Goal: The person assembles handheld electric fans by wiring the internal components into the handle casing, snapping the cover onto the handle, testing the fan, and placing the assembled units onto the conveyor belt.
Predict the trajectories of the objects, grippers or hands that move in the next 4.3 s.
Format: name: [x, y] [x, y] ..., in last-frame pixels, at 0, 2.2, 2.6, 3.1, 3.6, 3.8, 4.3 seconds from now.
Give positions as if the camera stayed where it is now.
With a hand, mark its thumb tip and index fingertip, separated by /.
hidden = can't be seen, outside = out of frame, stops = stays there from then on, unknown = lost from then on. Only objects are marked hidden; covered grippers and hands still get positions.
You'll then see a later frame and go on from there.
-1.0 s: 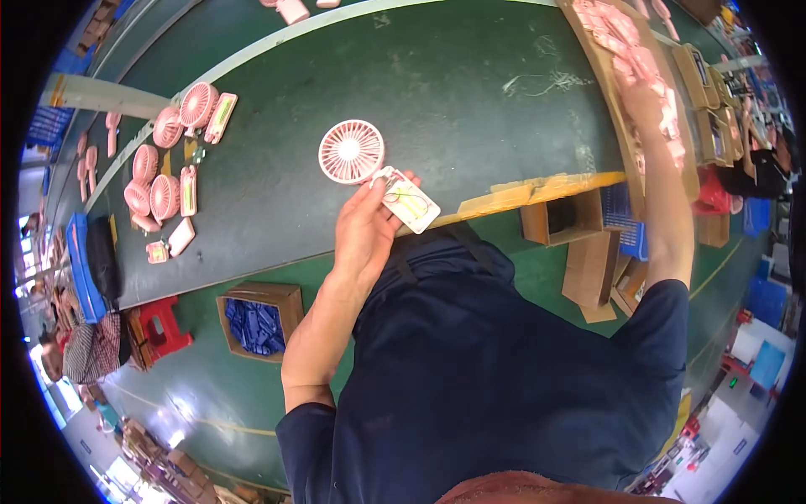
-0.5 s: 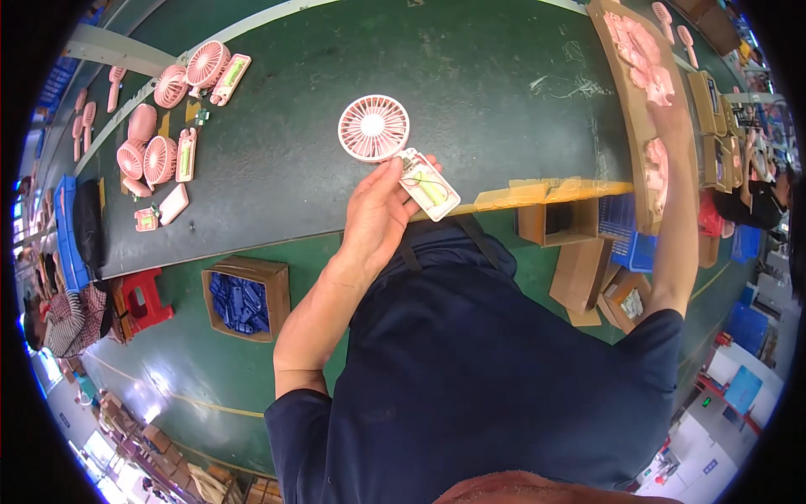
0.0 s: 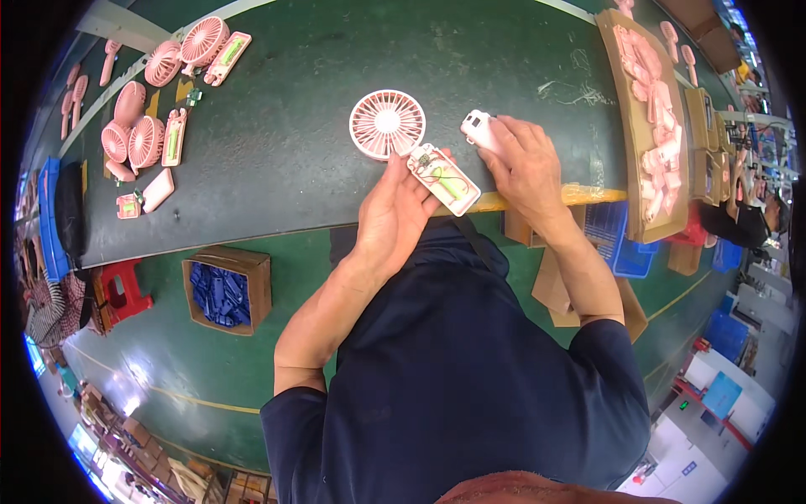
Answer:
pink handheld fan: [411, 147] [374, 155] [432, 156] [445, 153] [446, 153] [449, 157] [450, 118]
pink handle cover: [484, 132] [449, 178] [440, 199] [445, 202] [447, 205] [448, 203] [443, 181]
left hand: [388, 151]/[430, 145] [418, 160]/[443, 151] [407, 176]/[435, 157] [412, 176]/[439, 163] [422, 179]/[447, 167] [426, 178]/[447, 165] [412, 146]/[443, 130]
right hand: [490, 153]/[498, 120] [446, 194]/[460, 163] [441, 202]/[448, 189] [434, 210]/[442, 199] [436, 204]/[436, 203] [440, 194]/[439, 196] [465, 183]/[438, 192]

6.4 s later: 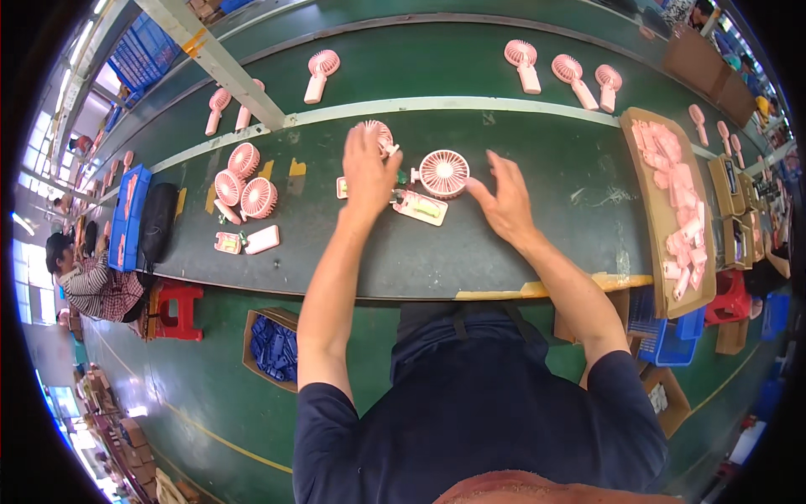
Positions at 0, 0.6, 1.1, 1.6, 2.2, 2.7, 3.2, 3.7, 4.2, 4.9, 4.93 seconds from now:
round pink fan head: [443, 173] [439, 198] [482, 233] [512, 215] [526, 246] [505, 247] [492, 249] [455, 231] [463, 234] [455, 232] [456, 232]
pink handle casing with battery and circuit board: [421, 208] [421, 208] [421, 208] [455, 246] [452, 272] [473, 290] [476, 298] [473, 292] stops
round pink fan head: [374, 139] [369, 132] [277, 151] [279, 177] stops
pink handle casing with battery and circuit board: [344, 188] [343, 175] [342, 166] [328, 166] stops
left hand: [402, 155]/[385, 128] [394, 149]/[349, 113] [301, 160]/[264, 135] [455, 260]/[451, 217] [446, 247]/[460, 238] [491, 291]/[490, 277] [478, 279]/[490, 284] [453, 267]/[475, 266] [462, 269]/[483, 269] stops
right hand: [470, 184]/[492, 157] [433, 218]/[453, 182] [474, 256]/[495, 211] [518, 218]/[514, 189] [530, 263]/[524, 212] [500, 257]/[510, 211] [488, 259]/[489, 215] [500, 243]/[503, 209] [498, 276]/[495, 264] [492, 288]/[490, 281] [492, 288]/[490, 280]

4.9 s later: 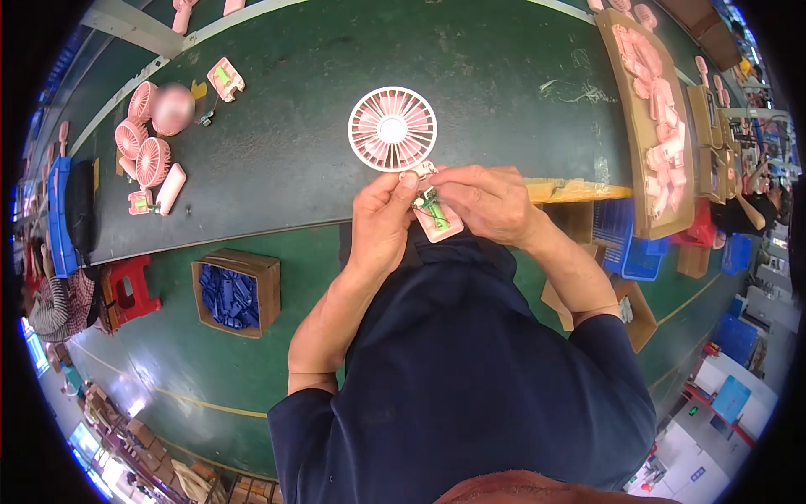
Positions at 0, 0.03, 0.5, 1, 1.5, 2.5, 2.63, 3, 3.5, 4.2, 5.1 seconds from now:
round pink fan head: [392, 129] [393, 128] [409, 131] [409, 132] [407, 134] [371, 123] [371, 122] [372, 123] [376, 120] [361, 127] [365, 127]
pink handle casing with battery and circuit board: [433, 208] [433, 208] [434, 210] [434, 212] [432, 212] [415, 168] [415, 166] [415, 167] [420, 156] [423, 180] [427, 182]
left hand: [409, 173]/[432, 165] [408, 172]/[431, 166] [408, 173]/[434, 172] [411, 173]/[436, 173] [411, 172]/[434, 174] [399, 156]/[416, 148] [401, 156]/[416, 147] [401, 157]/[417, 147] [404, 159]/[419, 148] [385, 158]/[396, 146] [388, 160]/[402, 150]
right hand: [447, 198]/[444, 190] [447, 198]/[444, 189] [444, 183]/[444, 175] [449, 183]/[448, 176] [444, 185]/[442, 179] [424, 203]/[427, 188] [425, 196]/[426, 184] [423, 194]/[424, 182] [423, 174]/[432, 166] [584, 78]/[588, 75] [629, 85]/[627, 78]

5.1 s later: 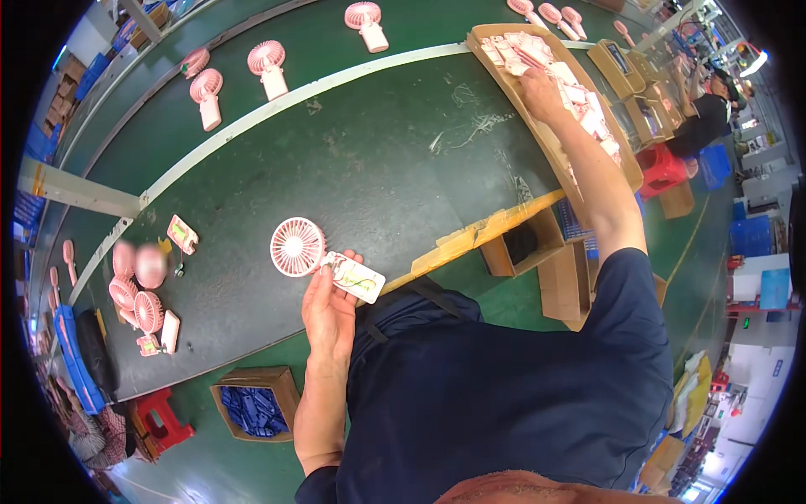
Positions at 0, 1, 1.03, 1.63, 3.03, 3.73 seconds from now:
round pink fan head: [297, 247] [309, 241] [309, 241] [313, 236] [324, 229] [326, 230]
pink handle casing with battery and circuit board: [355, 277] [369, 269] [371, 268] [361, 263] [377, 275] [377, 275]
pink handle cover: hidden [384, 208] [385, 207] [365, 252] [378, 270] [378, 270]
left hand: [324, 268]/[334, 253] [338, 260]/[352, 247] [336, 260]/[351, 246] [317, 258]/[351, 234] [345, 262]/[366, 246] [349, 264]/[367, 248]
right hand: [525, 87]/[522, 82] [396, 225]/[391, 198] [397, 223]/[392, 197] [384, 265]/[371, 243] [375, 279]/[386, 279] [367, 266]/[379, 268]

